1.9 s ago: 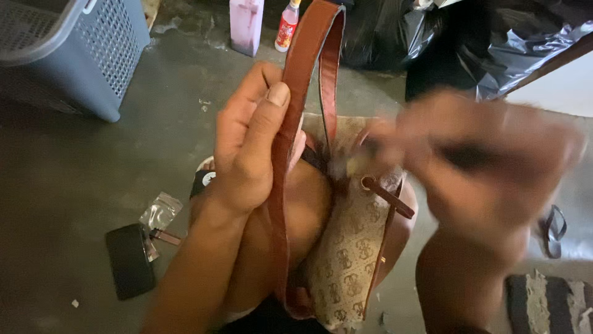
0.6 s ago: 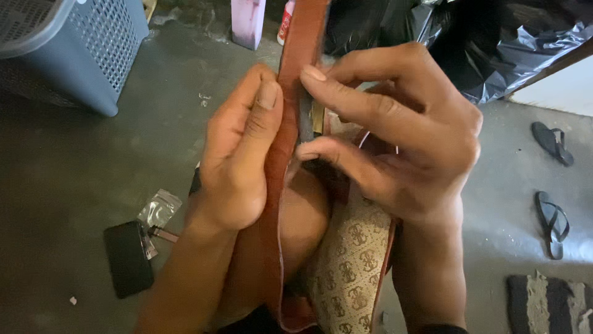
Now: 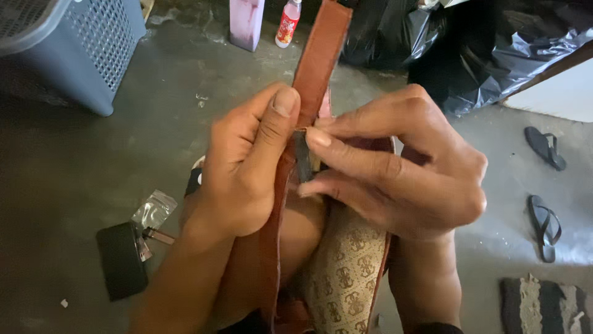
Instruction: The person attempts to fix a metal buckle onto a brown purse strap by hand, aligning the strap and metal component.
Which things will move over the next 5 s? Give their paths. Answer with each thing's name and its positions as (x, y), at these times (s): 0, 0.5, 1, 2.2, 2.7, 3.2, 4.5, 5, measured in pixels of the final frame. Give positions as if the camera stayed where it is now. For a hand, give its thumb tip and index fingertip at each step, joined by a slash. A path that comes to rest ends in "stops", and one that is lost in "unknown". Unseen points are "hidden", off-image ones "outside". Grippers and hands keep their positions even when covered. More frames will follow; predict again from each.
purse with brown leather strap: (287, 162) (277, 171) (284, 164) (287, 172) (290, 158) (281, 162) (297, 165) (283, 176)
small gray and gold metal buckle: (306, 157) (279, 156) (296, 137) (288, 158) (322, 99) (347, 117) (256, 237) (272, 253)
left hand: (287, 97)/(302, 142) (281, 88)/(291, 139) (283, 96)/(297, 138) (285, 105)/(289, 149) (282, 113)/(296, 156) (280, 105)/(286, 154) (288, 119)/(302, 159) (278, 130)/(299, 178)
right hand: (300, 182)/(314, 144) (300, 163)/(282, 165) (328, 154)/(296, 152) (318, 152)/(300, 151) (332, 137)/(307, 142) (361, 138)/(344, 130) (250, 265)/(264, 233) (293, 269)/(269, 276)

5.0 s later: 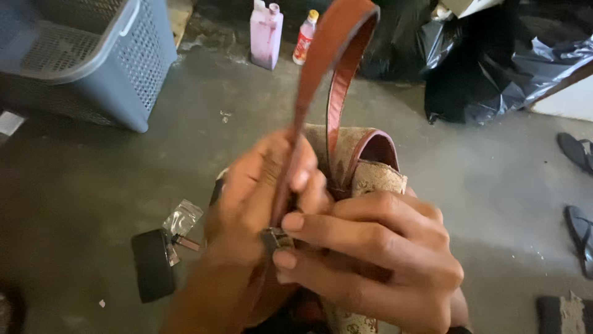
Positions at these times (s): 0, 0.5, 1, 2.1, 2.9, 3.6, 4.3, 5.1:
purse with brown leather strap: (287, 181) (296, 172) (297, 178) (298, 186) (293, 189) (304, 166) (302, 187) (307, 194)
small gray and gold metal buckle: (277, 242) (311, 131) (326, 138) (303, 176) (292, 180) (325, 123) (305, 186) (305, 200)
left hand: (282, 144)/(302, 184) (290, 148)/(300, 188) (289, 149)/(300, 187) (296, 140)/(303, 176) (295, 142)/(302, 174) (295, 147)/(302, 174) (301, 146)/(312, 176) (303, 155)/(306, 189)
right hand: (294, 254)/(275, 261) (313, 146)/(313, 152) (325, 156)/(327, 152) (308, 170)/(306, 172) (310, 182)/(309, 164) (326, 201)/(323, 183) (343, 182)/(325, 194) (339, 199)/(328, 202)

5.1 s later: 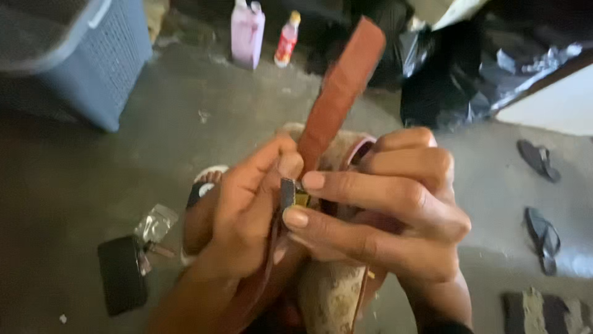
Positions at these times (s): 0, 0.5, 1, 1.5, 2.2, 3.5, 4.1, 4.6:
purse with brown leather strap: (295, 190) (303, 170) (300, 185) (305, 169) (305, 172) (308, 191) (306, 188) (313, 191)
small gray and gold metal buckle: (294, 196) (337, 123) (295, 199) (333, 146) (330, 154) (299, 213) (320, 186) (294, 221)
left hand: (292, 150)/(294, 185) (294, 150)/(295, 183) (295, 152)/(291, 189) (299, 155)/(300, 191) (300, 153)/(297, 189) (299, 167)/(292, 202) (304, 160)/(295, 199) (309, 168)/(294, 201)
right hand: (329, 195)/(317, 199) (350, 180)/(341, 190) (341, 187)/(325, 205) (337, 176)/(329, 192) (329, 184)/(325, 173) (339, 198)/(336, 216) (340, 191)/(337, 205) (300, 236)/(295, 239)

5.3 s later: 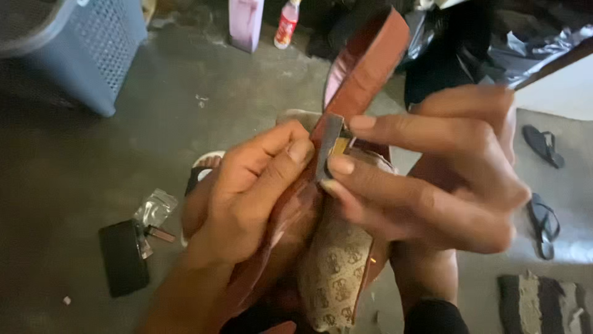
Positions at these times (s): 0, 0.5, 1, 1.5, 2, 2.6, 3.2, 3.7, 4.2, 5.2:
purse with brown leather strap: (306, 176) (299, 172) (306, 177) (301, 178) (301, 176) (291, 159) (282, 166) (303, 175) (297, 169) (309, 172)
small gray and gold metal buckle: (333, 146) (313, 168) (281, 215) (319, 170) (330, 150) (409, 86) (374, 113) (330, 142) (337, 120) (298, 199)
left hand: (300, 152)/(292, 187) (297, 142)/(287, 180) (297, 150)/(287, 183) (299, 152)/(294, 188) (298, 150)/(306, 181) (282, 143)/(288, 183) (278, 141)/(282, 184) (297, 151)/(291, 183) (290, 143)/(283, 178) (297, 149)/(288, 184)
right hand: (372, 84)/(398, 70) (321, 174)/(328, 166) (353, 200)/(346, 181) (322, 187)/(314, 199) (319, 177)/(321, 179) (393, 106)/(406, 115) (359, 145)/(397, 123) (331, 168)/(328, 166) (322, 145)/(325, 151) (315, 188)/(331, 172)

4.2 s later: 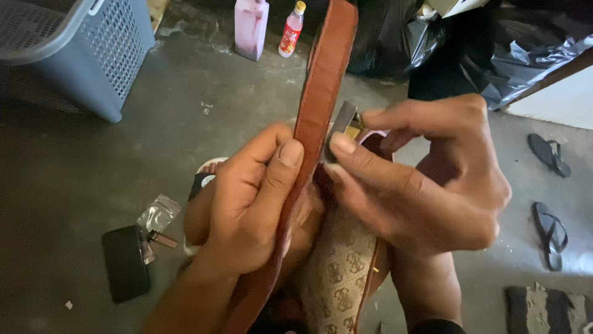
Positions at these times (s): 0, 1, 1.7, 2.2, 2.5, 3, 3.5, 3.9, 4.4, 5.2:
purse with brown leather strap: (302, 176) (313, 180) (318, 188) (324, 190) (328, 192) (330, 193) (310, 158) (274, 122) (288, 157) (302, 171)
small gray and gold metal buckle: (344, 128) (303, 208) (351, 196) (339, 202) (340, 212) (416, 152) (352, 56) (328, 16) (321, 115) (315, 173)
left hand: (295, 150)/(287, 186) (302, 156)/(293, 192) (308, 179)/(294, 195) (309, 180)/(296, 199) (315, 180)/(303, 199) (313, 186)/(304, 205) (296, 152)/(308, 177) (264, 26)/(273, 91) (296, 89)/(311, 128) (304, 119)/(316, 145)
right hand: (328, 153)/(331, 159) (320, 197)/(337, 180) (346, 228)/(362, 204) (328, 231)/(341, 220) (334, 226)/(350, 214) (413, 178)/(439, 149) (357, 86)/(357, 53) (331, 52)/(338, 13) (315, 148)/(322, 129) (313, 174)/(321, 184)

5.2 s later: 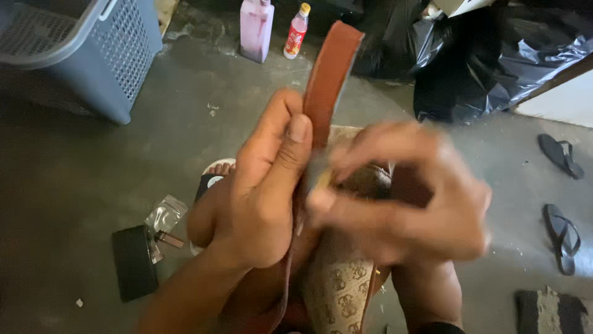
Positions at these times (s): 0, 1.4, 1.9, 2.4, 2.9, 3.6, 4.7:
purse with brown leather strap: (305, 176) (318, 177) (305, 186) (314, 183) (311, 170) (283, 168) (363, 177)
small gray and gold metal buckle: (318, 177) (345, 147) (315, 189) (341, 159) (394, 153) (358, 192) (368, 192)
left hand: (307, 125)/(319, 150) (312, 129)/(312, 159) (305, 129)/(307, 156) (315, 135)/(318, 157) (310, 132)/(307, 158) (289, 121)/(312, 141) (376, 267)/(352, 146)
right hand: (316, 178)/(324, 188) (325, 176)/(339, 177) (311, 185)/(329, 188) (330, 200)/(336, 182) (390, 181)/(401, 168) (347, 179)/(359, 175) (381, 198)/(375, 185)

